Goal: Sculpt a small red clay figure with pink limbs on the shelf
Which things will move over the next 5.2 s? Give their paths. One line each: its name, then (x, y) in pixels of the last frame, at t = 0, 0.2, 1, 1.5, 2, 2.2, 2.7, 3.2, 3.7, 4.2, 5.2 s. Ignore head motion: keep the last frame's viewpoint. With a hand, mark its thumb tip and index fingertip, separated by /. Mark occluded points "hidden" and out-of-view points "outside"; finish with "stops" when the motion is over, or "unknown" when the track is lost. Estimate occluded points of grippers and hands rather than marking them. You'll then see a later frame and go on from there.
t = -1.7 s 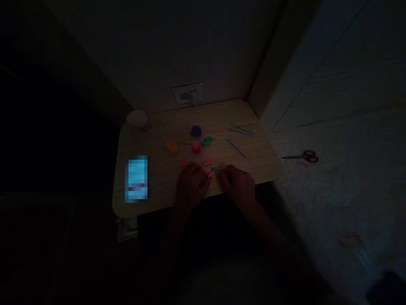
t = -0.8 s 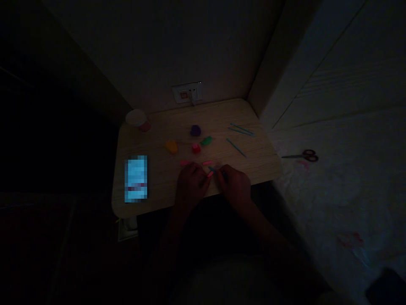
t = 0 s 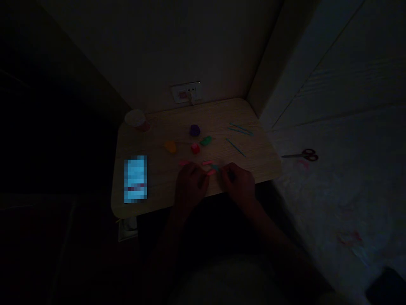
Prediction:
light blue sculpting knife: (217, 168) (219, 168) (216, 170) (216, 170) (220, 170) (220, 169) (226, 169) (218, 174) (218, 169) (221, 167) (209, 178)
left hand: (209, 175)/(207, 177) (206, 175)/(206, 176) (208, 174)/(209, 174) (209, 175)/(211, 169) (211, 174)/(213, 171) (213, 173)/(214, 173) (214, 174)/(216, 172) (215, 176)/(217, 176) (211, 172)/(213, 172) (203, 178)/(212, 168) (197, 179)/(209, 169)
right hand: (222, 169)/(222, 173) (224, 168)/(225, 171) (216, 173)/(212, 170) (216, 173)/(213, 171) (219, 174)/(216, 172) (219, 172)/(217, 171) (234, 173)/(233, 173) (221, 182)/(221, 184) (221, 175)/(222, 175) (226, 173)/(226, 174) (209, 180)/(211, 181)

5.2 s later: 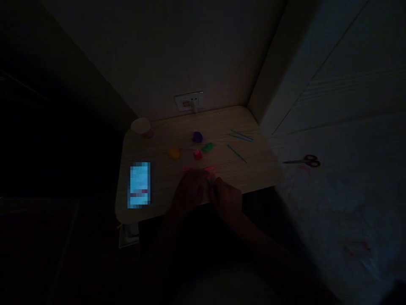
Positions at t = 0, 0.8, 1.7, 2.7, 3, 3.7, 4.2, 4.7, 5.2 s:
light blue sculpting knife: (211, 184) (213, 182) (213, 176) (212, 175) (212, 177) stops
left hand: (200, 185)/(212, 175) (205, 186)/(212, 175) (203, 186)/(208, 181) (205, 179)/(204, 178) (205, 180)/(205, 180) (207, 182)/(208, 181) (208, 180)/(209, 182) stops
right hand: (212, 186)/(213, 187) (215, 187)/(215, 188) (215, 176)/(215, 178) (221, 176)/(213, 178) (215, 181)/(213, 178) stops

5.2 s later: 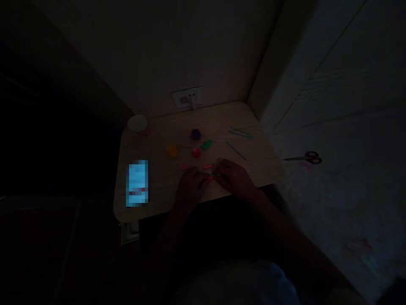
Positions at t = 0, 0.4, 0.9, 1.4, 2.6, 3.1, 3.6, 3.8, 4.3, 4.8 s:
light blue sculpting knife: (214, 175) (213, 172) (216, 175) (215, 176) (221, 158) (218, 171) (220, 170) (228, 158) (225, 155) (225, 156)
left hand: (209, 178)/(210, 179) (208, 181)/(207, 170) (209, 188)/(215, 175) (208, 187)/(213, 172) (203, 175)/(202, 169) (201, 181)/(204, 174) (199, 181)/(202, 174) (195, 180)/(197, 179) (193, 178)/(196, 179) (196, 154)/(191, 144)
right hand: (213, 177)/(214, 177) (221, 171)/(216, 172) (219, 177)/(219, 179) (220, 176)/(221, 180) (228, 162)/(226, 161) (224, 181)/(223, 179) (224, 179)/(225, 175) (231, 165)/(229, 161) (218, 156)/(220, 162) (213, 158)/(216, 163)

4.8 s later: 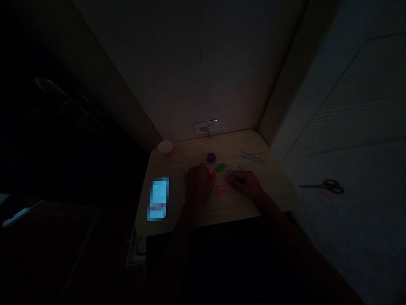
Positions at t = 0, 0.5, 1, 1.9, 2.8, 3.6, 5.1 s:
light blue sculpting knife: (239, 178) (229, 181) (229, 180) (231, 172) (234, 172) (233, 172) (228, 176)
red clay body: (212, 174) (211, 173) (211, 175) (219, 181) (220, 180) (220, 181) (222, 183)
pink clay strip: (221, 187) hidden hidden (223, 178) (226, 177) (226, 177) hidden
left hand: (212, 174)/(208, 165) (213, 176)/(210, 166) (213, 179)/(208, 169) (222, 184)/(220, 177) (220, 181)/(219, 177) (222, 183)/(221, 178) (223, 185)/(222, 181)
right hand: (228, 179)/(230, 184) (219, 188)/(219, 185) (222, 182)/(221, 182) (222, 179)/(220, 177) (224, 179)/(223, 177) (225, 179)/(223, 175) (226, 182)/(225, 180)

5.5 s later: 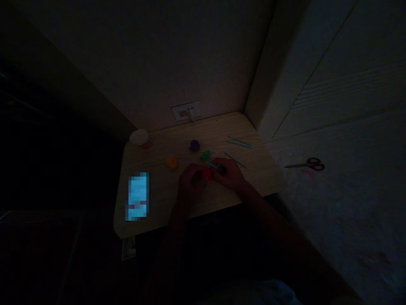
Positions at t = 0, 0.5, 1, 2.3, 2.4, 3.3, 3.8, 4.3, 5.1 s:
light blue sculpting knife: (213, 165) (212, 166) (216, 166) (218, 161) (218, 161) (220, 161) (221, 162) (221, 161) (218, 162)
left hand: (208, 177)/(207, 172) (210, 177)/(209, 172) (209, 177)/(205, 171) (207, 175)/(207, 172) (206, 175)/(207, 172) (208, 178)/(210, 166) (210, 180)/(213, 166) (210, 180)/(211, 164) (209, 176)/(208, 170)
right hand: (211, 172)/(210, 171) (212, 173)/(211, 170) (213, 170)/(212, 169) (213, 164)/(215, 164) (213, 164)/(215, 165) (210, 168)/(211, 162) (210, 167)/(213, 166) (212, 165)/(211, 163) (210, 168)/(212, 165)

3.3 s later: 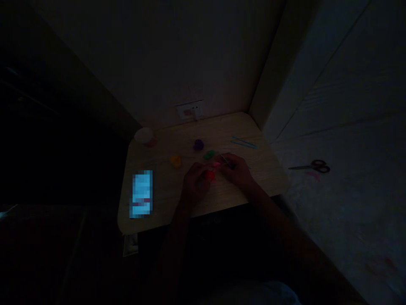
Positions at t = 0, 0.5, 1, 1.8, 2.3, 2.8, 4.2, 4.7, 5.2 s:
light blue sculpting knife: (224, 160) (225, 161) (225, 160) (222, 162) (224, 162) (224, 162) (232, 155) (218, 163) (223, 163)
red clay body: (211, 175) (212, 176) (213, 175) (212, 172) (213, 173) (213, 171) (205, 167) hidden hidden
pink clay strip: hidden hidden hidden hidden hidden hidden (212, 176) (214, 173) (217, 165)
left hand: (212, 178)/(214, 165) (214, 179)/(217, 165) (214, 179)/(216, 163) (213, 176)/(212, 169) (212, 176)/(211, 169) (213, 176)/(211, 169) (208, 171)/(203, 166) unknown
right hand: (214, 167)/(215, 161) (214, 166)/(217, 165) (216, 164)/(215, 163) (214, 168)/(216, 165) (214, 169)/(216, 165) (214, 169)/(215, 165) (227, 157)/(223, 164) (215, 171)/(209, 160) (215, 165)/(216, 163)

